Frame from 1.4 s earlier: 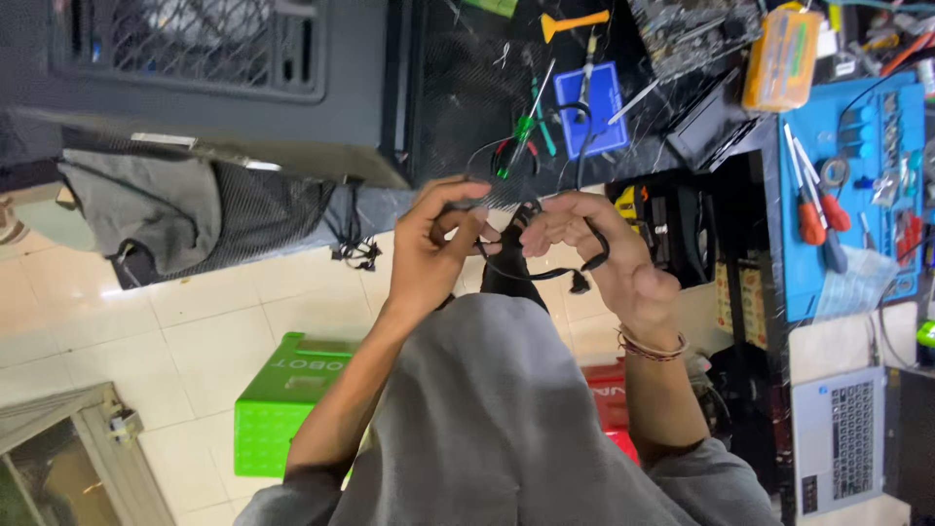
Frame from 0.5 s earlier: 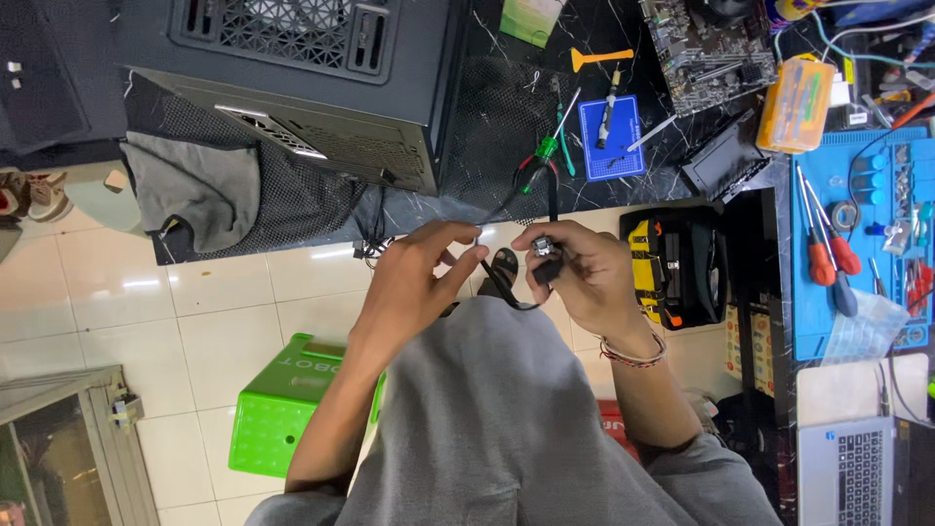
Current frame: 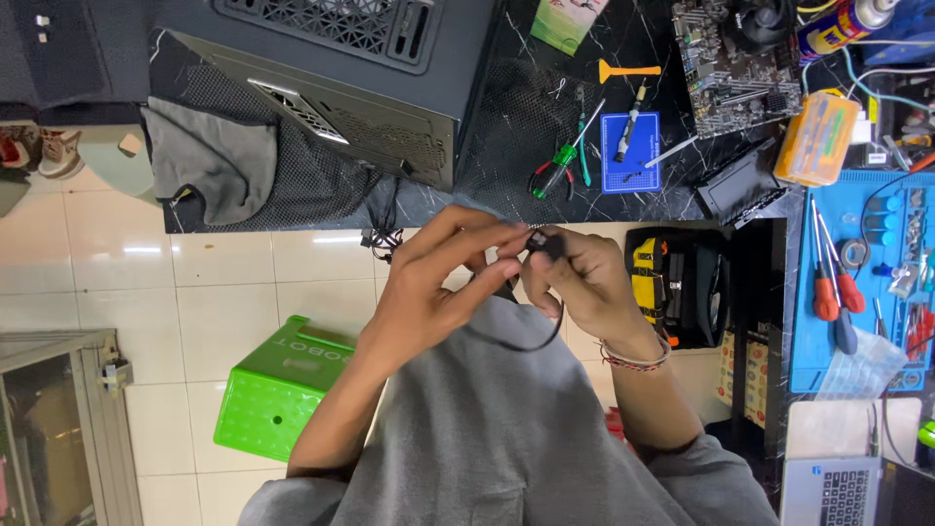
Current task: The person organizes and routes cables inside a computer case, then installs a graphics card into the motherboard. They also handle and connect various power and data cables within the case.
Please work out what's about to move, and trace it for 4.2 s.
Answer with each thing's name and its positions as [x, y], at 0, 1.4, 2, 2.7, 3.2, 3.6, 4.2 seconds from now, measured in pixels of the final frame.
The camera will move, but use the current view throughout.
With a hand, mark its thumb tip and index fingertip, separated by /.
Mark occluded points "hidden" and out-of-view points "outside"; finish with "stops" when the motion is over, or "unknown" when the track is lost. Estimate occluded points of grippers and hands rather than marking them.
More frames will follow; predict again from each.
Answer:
flat black SATA data cable: [526, 348] [30, 314] outside outside outside outside outside
left hand: [520, 261]/[527, 232] [111, 160]/[117, 135] [87, 68]/[107, 68] outside outside outside outside
right hand: [527, 248]/[525, 295] [170, 183]/[221, 252] [142, 150]/[185, 206] [216, 10]/[217, 31] [333, 77]/[320, 83] [307, 8]/[315, 18] [322, 20]/[327, 31]

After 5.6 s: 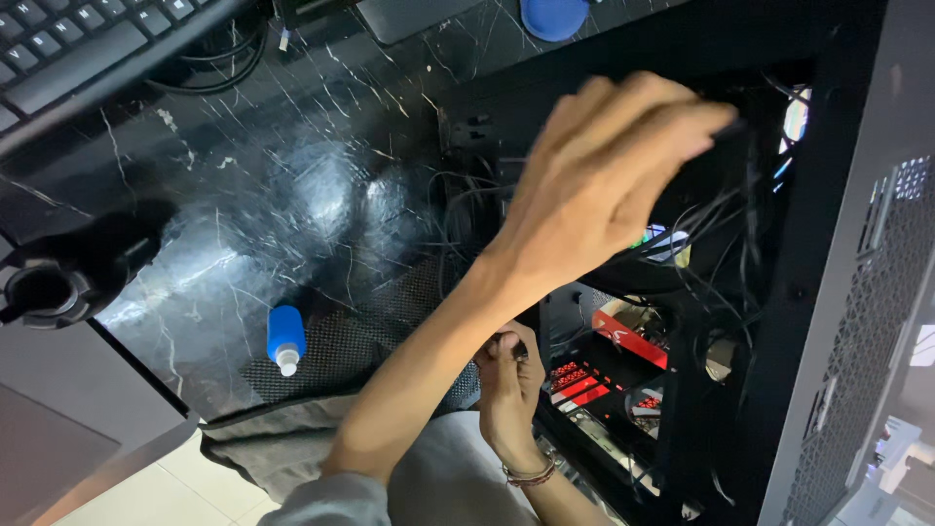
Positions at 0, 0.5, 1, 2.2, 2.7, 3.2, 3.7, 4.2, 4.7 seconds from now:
flat black SATA data cable: [470, 219] [464, 232] [463, 223] [474, 221] [482, 344] [445, 258] [460, 336] [662, 243] [588, 268]
left hand: [680, 147]/[720, 119] [718, 165]/[743, 137] [729, 140]/[761, 133] [727, 146]/[785, 134] [697, 136]/[756, 158] [770, 154]/[758, 110] [667, 202]/[722, 141] [710, 207]/[708, 184] [713, 210]/[692, 196]
right hand: [512, 343]/[484, 340] [517, 340]/[497, 359] [503, 341]/[491, 329] [517, 347]/[479, 366] [519, 351]/[496, 338] [504, 360]/[481, 346] [502, 365]/[487, 349] [513, 368]/[522, 289] [521, 296]/[526, 297]

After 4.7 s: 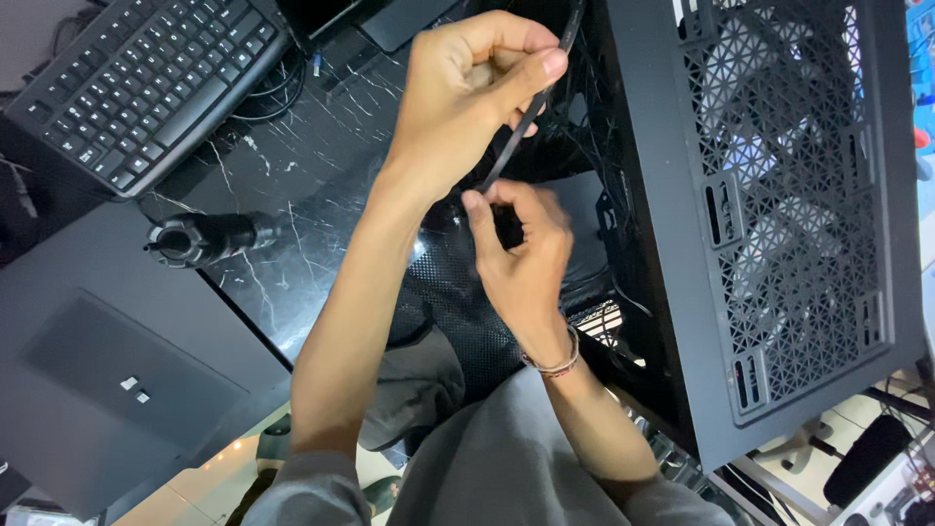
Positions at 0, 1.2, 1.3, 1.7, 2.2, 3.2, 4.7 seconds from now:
flat black SATA data cable: [507, 152] [522, 163] [516, 174] [473, 158] [453, 154] [470, 144] [464, 158]
left hand: [563, 59]/[561, 59] [561, 67]/[525, 162] [571, 55]/[550, 127] outside/[499, 96] outside/[483, 58] outside/[526, 18] outside/[537, 14]
right hand: [473, 197]/[483, 201] [464, 220]/[467, 222] [472, 218]/[482, 226] [486, 191]/[485, 186] [489, 204]/[483, 189] [496, 190]/[491, 170] [489, 198]/[488, 178]

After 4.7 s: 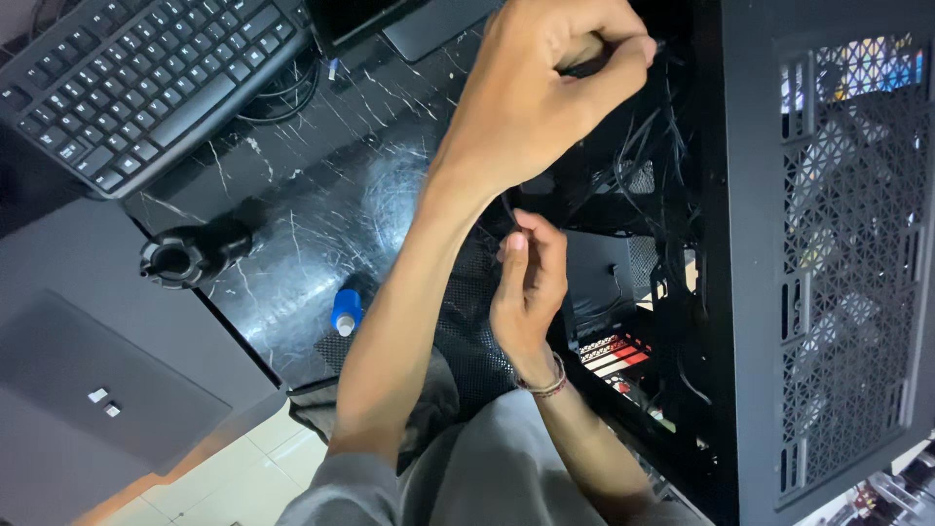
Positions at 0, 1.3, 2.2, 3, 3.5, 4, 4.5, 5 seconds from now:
flat black SATA data cable: [508, 207] [526, 219] [488, 210] [495, 198] [504, 215] [511, 213] [534, 169] [514, 187]
left hand: [646, 48]/[626, 88] [642, 92]/[639, 72] [644, 25]/[597, 69] [662, 28]/[660, 40] [630, 41]/[646, 18] [619, 94]/[642, 23] [542, 183]/[555, 166] [540, 164]/[551, 142]
right hand: [521, 241]/[518, 218] [525, 232]/[528, 218] [486, 235]/[494, 216] [489, 236]/[497, 216] [502, 228]/[515, 199] [509, 223]/[530, 194] [498, 227]/[530, 193] [481, 247]/[475, 218]

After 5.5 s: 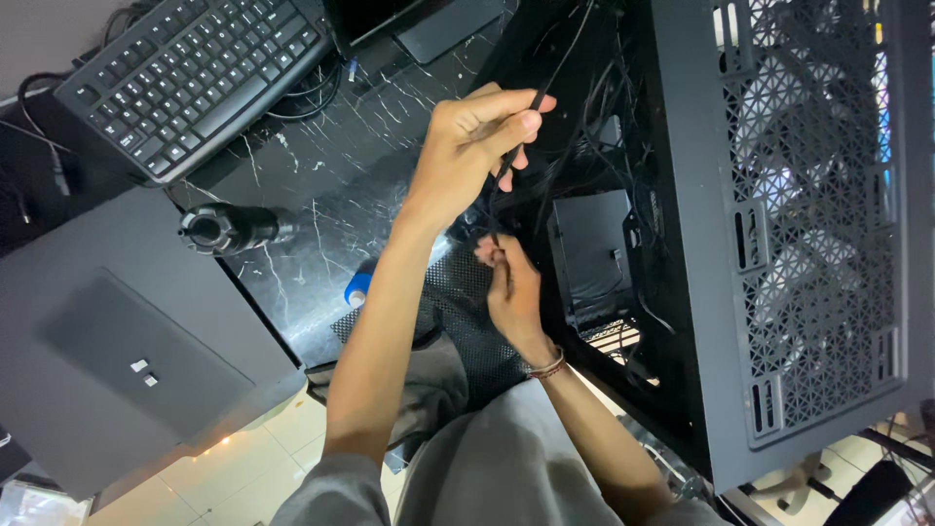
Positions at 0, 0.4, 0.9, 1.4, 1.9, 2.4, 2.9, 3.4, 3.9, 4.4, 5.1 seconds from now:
flat black SATA data cable: [507, 161] [507, 152] [509, 161] [513, 167] [516, 178] [508, 183] [492, 186] [479, 169] [475, 170] [479, 176] [503, 169]
left hand: [537, 117]/[551, 98] [527, 102]/[544, 86] [534, 101]/[549, 83] [537, 102]/[549, 86] [540, 97]/[548, 85] [543, 109]/[554, 104] [527, 119]/[538, 115] [471, 231]/[450, 217] [480, 275]/[482, 272] [479, 265]/[488, 263] [494, 248]/[481, 220]
right hand: [501, 253]/[482, 242] [495, 265]/[484, 260] [497, 272]/[479, 259] [493, 290]/[496, 285] [502, 305]/[495, 296] [491, 307]/[492, 289] [500, 299]/[491, 283] [506, 297]/[498, 283] [496, 305]/[492, 300] [519, 295]/[492, 321] [549, 280]/[522, 290]

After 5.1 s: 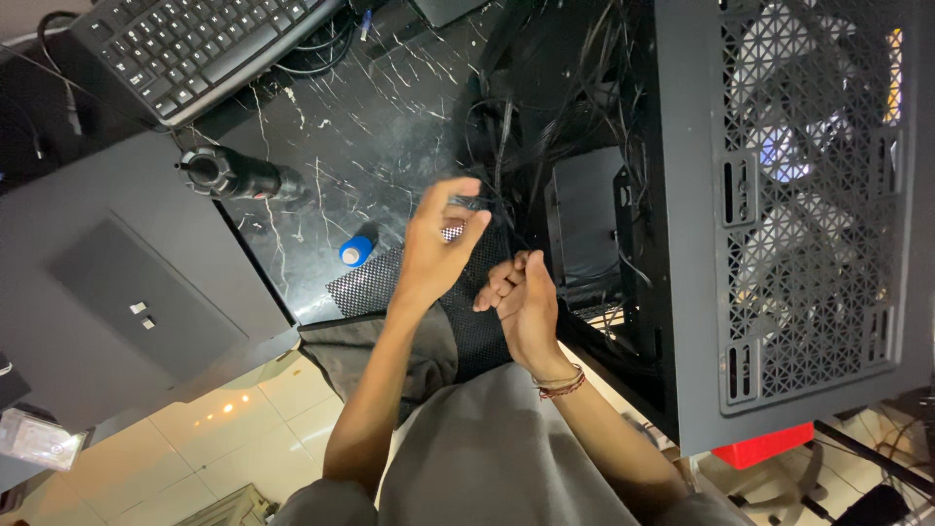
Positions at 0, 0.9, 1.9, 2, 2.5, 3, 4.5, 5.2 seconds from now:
flat black SATA data cable: [504, 134] [448, 94] [482, 22] [483, 26] [499, 28] [496, 76] [388, 25] [476, 55]
left hand: [487, 214]/[476, 183] [482, 176]/[489, 175] [506, 114]/[503, 122] [504, 115]/[502, 123] [524, 130]/[537, 122] [491, 119]/[485, 108] [386, 34]/[395, 16] [480, 89]/[481, 44]
right hand: [543, 254]/[516, 263] [530, 251]/[496, 268] [517, 250]/[490, 265] [518, 248]/[490, 265] [516, 265]/[489, 280] [517, 285]/[488, 300] [497, 276]/[474, 298] [501, 278]/[479, 299]

